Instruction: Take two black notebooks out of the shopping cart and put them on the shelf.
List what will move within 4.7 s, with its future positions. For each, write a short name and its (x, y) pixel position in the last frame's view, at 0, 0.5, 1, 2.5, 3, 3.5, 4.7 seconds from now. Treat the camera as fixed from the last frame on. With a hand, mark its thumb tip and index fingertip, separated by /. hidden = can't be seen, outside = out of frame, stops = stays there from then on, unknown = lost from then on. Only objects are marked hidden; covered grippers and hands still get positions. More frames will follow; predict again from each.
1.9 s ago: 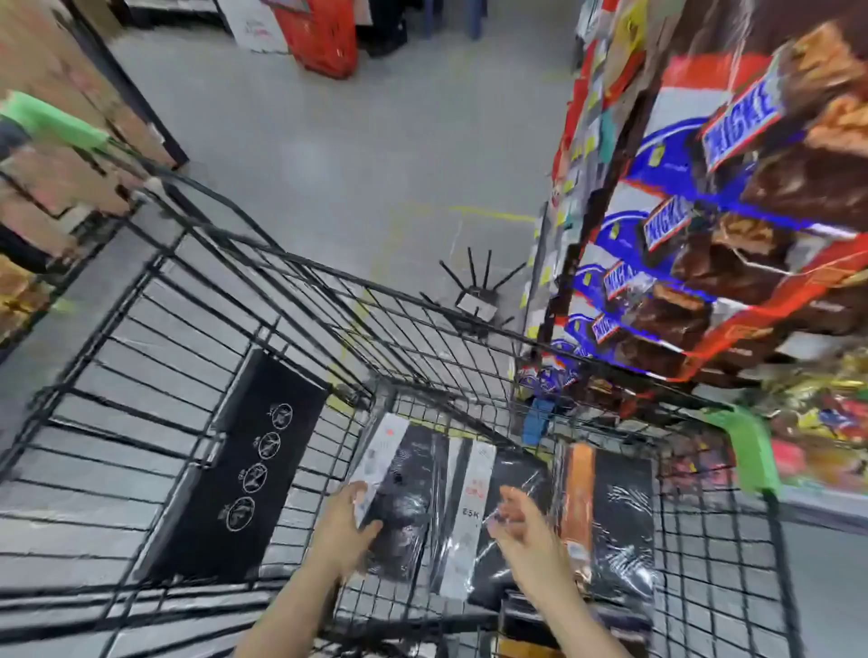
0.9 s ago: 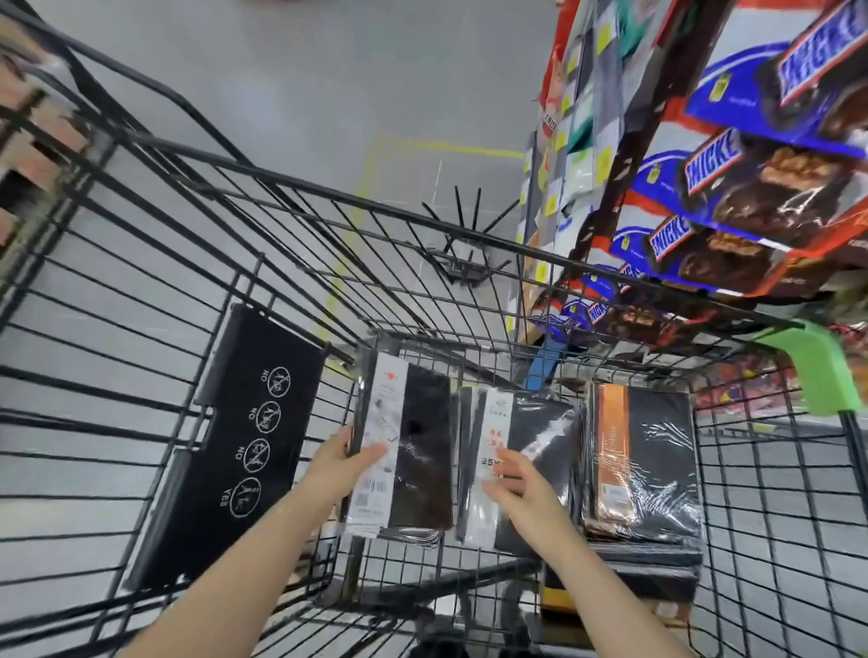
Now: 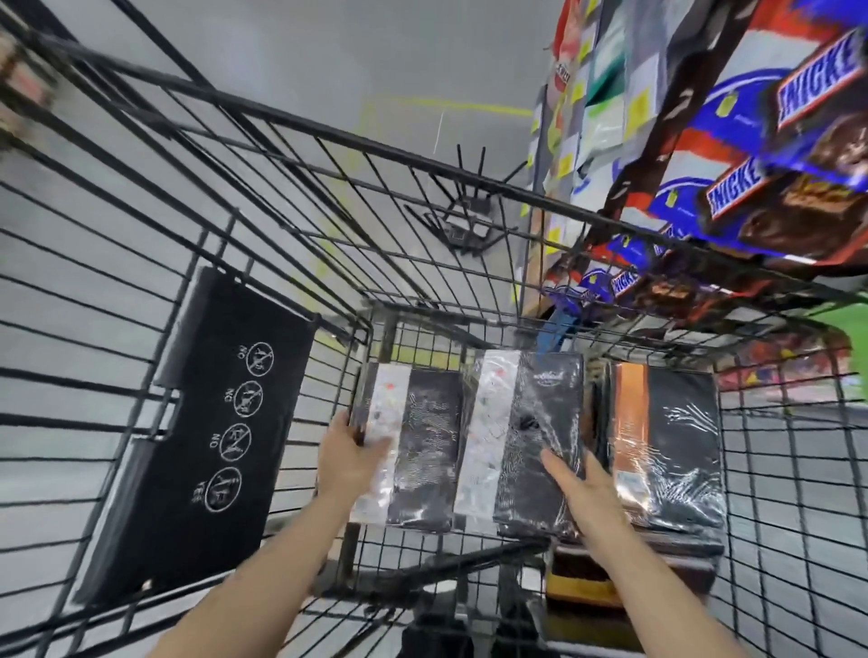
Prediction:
black notebook with white patterned band: (521, 442) (596, 473) outside outside outside outside outside
black notebook with white patterned band: (407, 446) (415, 462) (827, 561) outside outside outside outside
left hand: (392, 437)/(366, 417) (390, 429)/(366, 411) (853, 500)/(753, 412) outside outside outside outside
right hand: (543, 445)/(575, 433) (623, 479)/(650, 456) outside outside outside outside outside

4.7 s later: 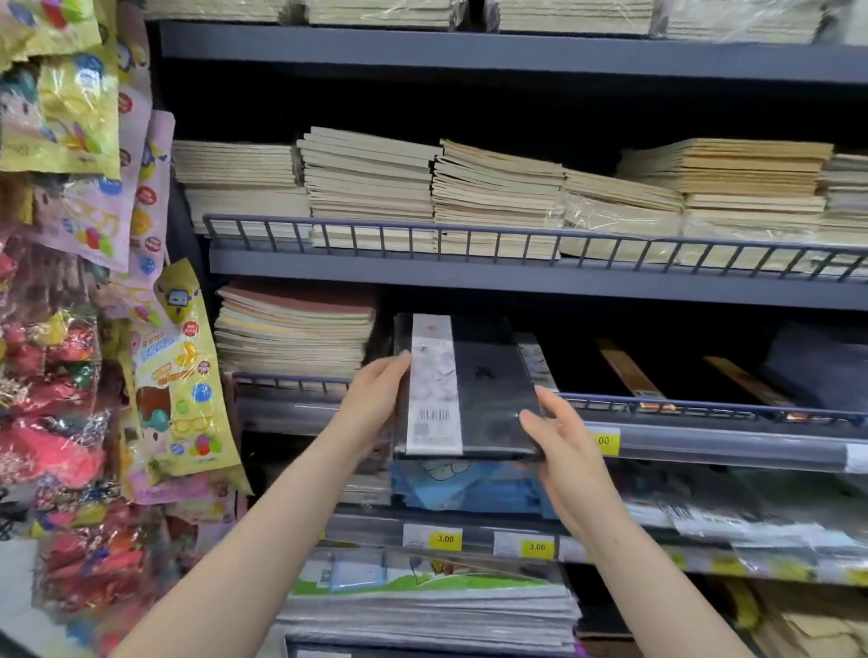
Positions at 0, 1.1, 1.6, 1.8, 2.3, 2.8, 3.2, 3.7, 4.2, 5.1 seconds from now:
black notebook with white patterned band: (464, 387) (450, 350) stops
left hand: (407, 352)/(418, 363) (412, 354)/(406, 350) (246, 344)/(243, 350) outside/(34, 401) outside outside outside outside outside outside
right hand: (520, 410)/(526, 380) (467, 379)/(464, 357) (396, 398)/(393, 383) (309, 418)/(317, 401) outside outside outside outside/(57, 633) (60, 595)/(139, 543) outside

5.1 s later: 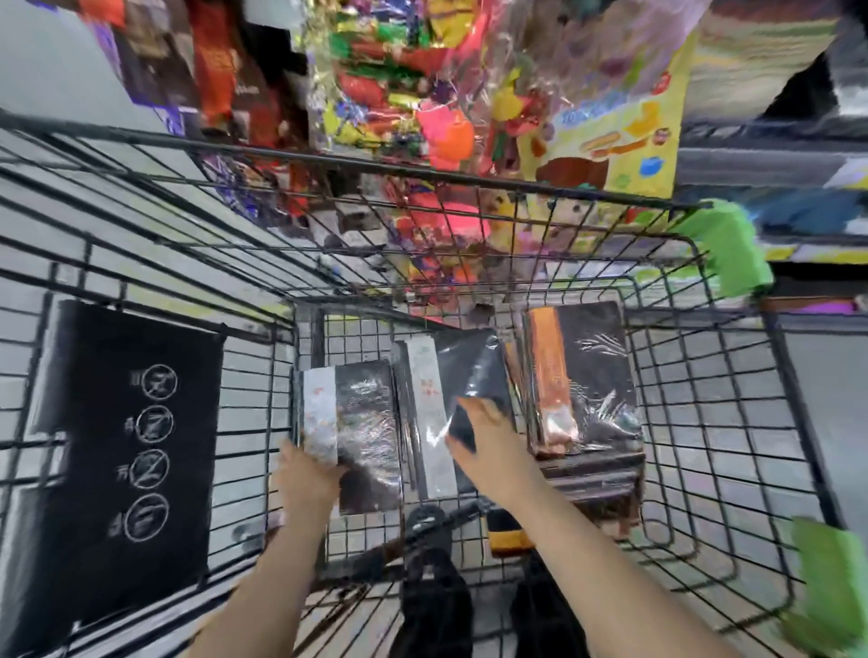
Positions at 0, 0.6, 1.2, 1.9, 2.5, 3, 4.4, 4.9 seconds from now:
black notebook with white patterned band: (353, 437) (360, 440) (406, 407) (592, 394) (654, 415) outside outside outside
black notebook with white 25K band: (457, 410) (457, 410) (457, 410) (480, 408) (499, 399) (759, 352) outside (834, 139)
left hand: (351, 475)/(298, 451) (348, 448)/(322, 457) (354, 422)/(357, 401) (473, 424)/(447, 403) (467, 380)/(446, 362) (708, 299)/(641, 279) (861, 177)/outside (838, 106)/(828, 121)
right hand: (444, 430)/(455, 390) (461, 431)/(467, 397) (438, 407)/(464, 390) (614, 394)/(618, 395) (680, 399)/(678, 403) outside outside outside

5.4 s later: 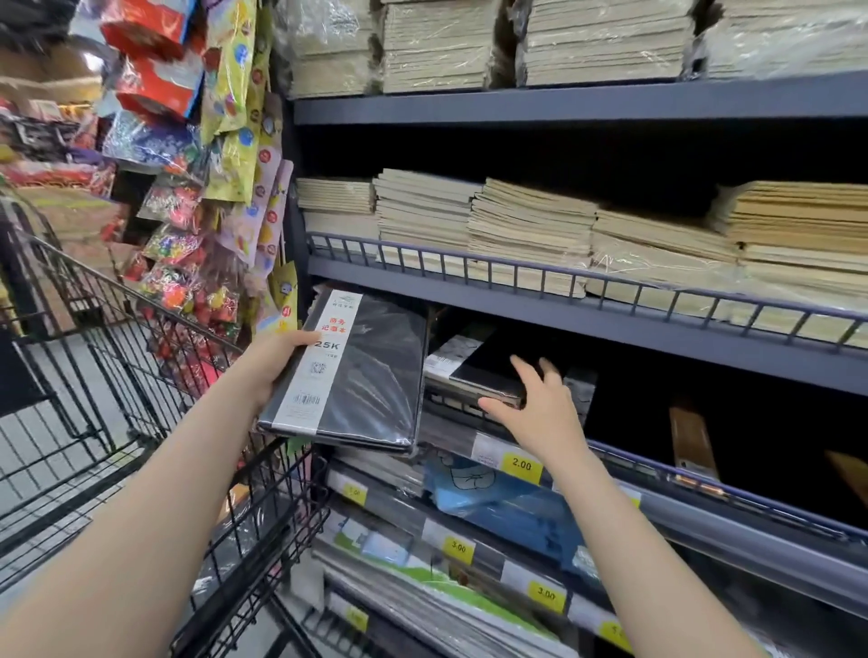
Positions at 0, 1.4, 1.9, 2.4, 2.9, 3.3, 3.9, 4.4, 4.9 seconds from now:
black notebook with white 25K band: (350, 368) (610, 399) (610, 413) stops
black notebook with white 25K band: (78, 542) (78, 542) (78, 542) (78, 542) (78, 542) (78, 542) (78, 542) (107, 545) (90, 520)
black notebook with orange band: (204, 524) (204, 524) (204, 524) (204, 524) (204, 524) (204, 524) (204, 524) (195, 542) (184, 513)
left hand: (320, 339)/(327, 348) (502, 413)/(508, 394) (491, 398)/(500, 380) (489, 368)/(471, 380) (88, 298)/(133, 300) outside (57, 431)/(80, 424) (53, 566)/(81, 539) (79, 511)/(85, 512)
right hand: (481, 395)/(511, 356) (630, 422)/(663, 402) (629, 442)/(631, 424) (582, 446)/(581, 429) (490, 406)/(492, 407) (34, 492)/(128, 469) (33, 439)/(141, 445) (129, 564)/(231, 549) (168, 522)/(203, 525)

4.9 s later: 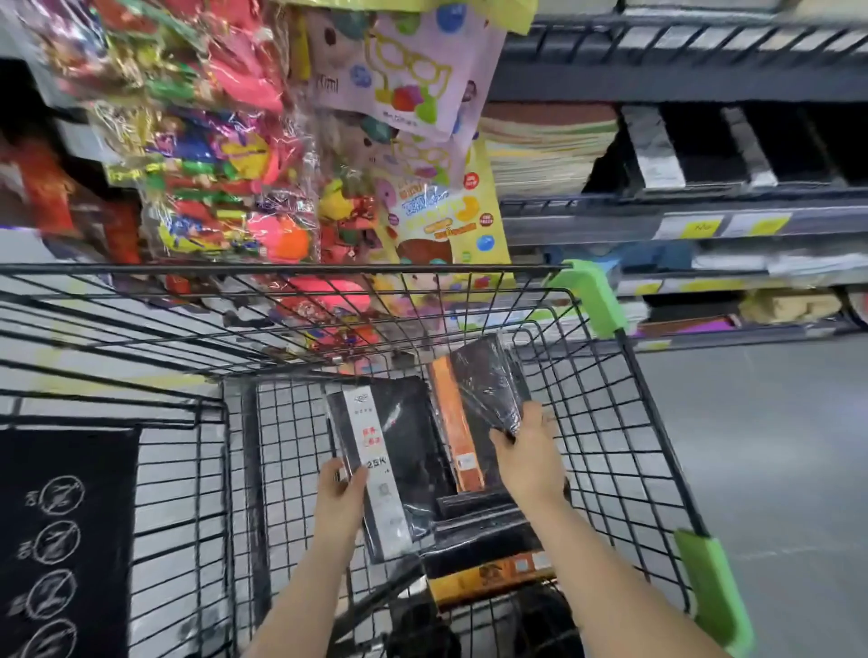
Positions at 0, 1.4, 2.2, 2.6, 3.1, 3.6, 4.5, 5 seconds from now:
black notebook with white 25K band: (389, 464) outside (848, 190) (800, 157) (792, 143) (789, 152) stops
black notebook with orange band: (479, 414) outside outside outside outside outside (853, 148) (851, 158)
left hand: (370, 467)/(360, 462) outside (842, 152)/(831, 153) (815, 133)/(789, 107) (804, 186)/(801, 159) (799, 207)/(819, 165) (782, 200)/(783, 163) (833, 247)/(838, 209)
right hand: (496, 430)/(519, 413) outside outside outside outside outside outside outside

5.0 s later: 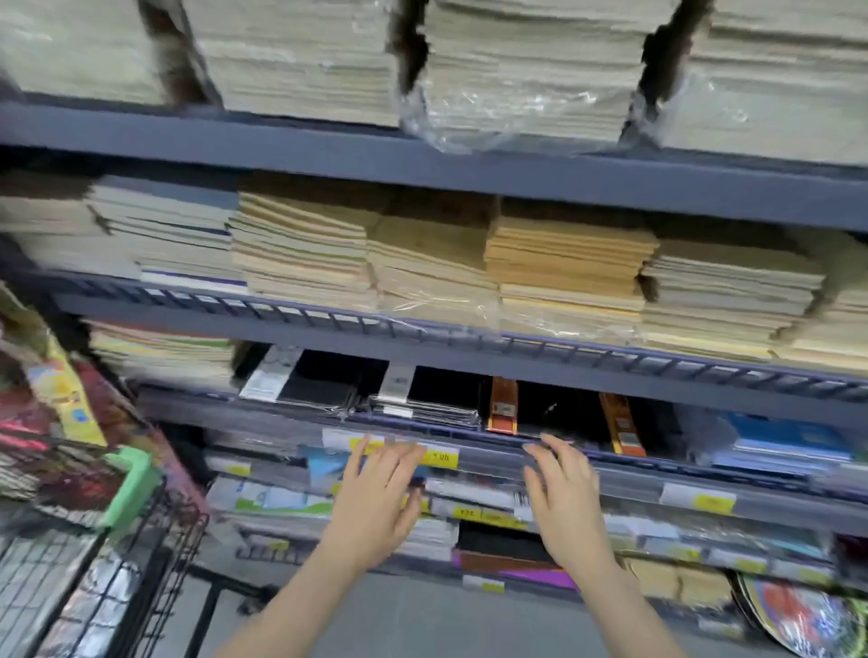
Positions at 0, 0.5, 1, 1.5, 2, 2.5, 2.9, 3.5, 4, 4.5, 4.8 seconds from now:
black notebook with orange band: (87, 612) (87, 612) (87, 612) (87, 612) (87, 612) (84, 605) outside outside outside (214, 618) (337, 626)
black notebook with orange band: hidden hidden hidden hidden hidden hidden (65, 606) (37, 594) outside outside outside
left hand: (416, 491)/(422, 450) outside outside outside outside (18, 647)/(34, 626) outside outside outside outside/(100, 646) outside/(263, 656)
right hand: (529, 464)/(525, 451) outside outside outside outside (43, 650)/(91, 617) (37, 640)/(107, 601) (36, 622)/(76, 600) outside outside outside

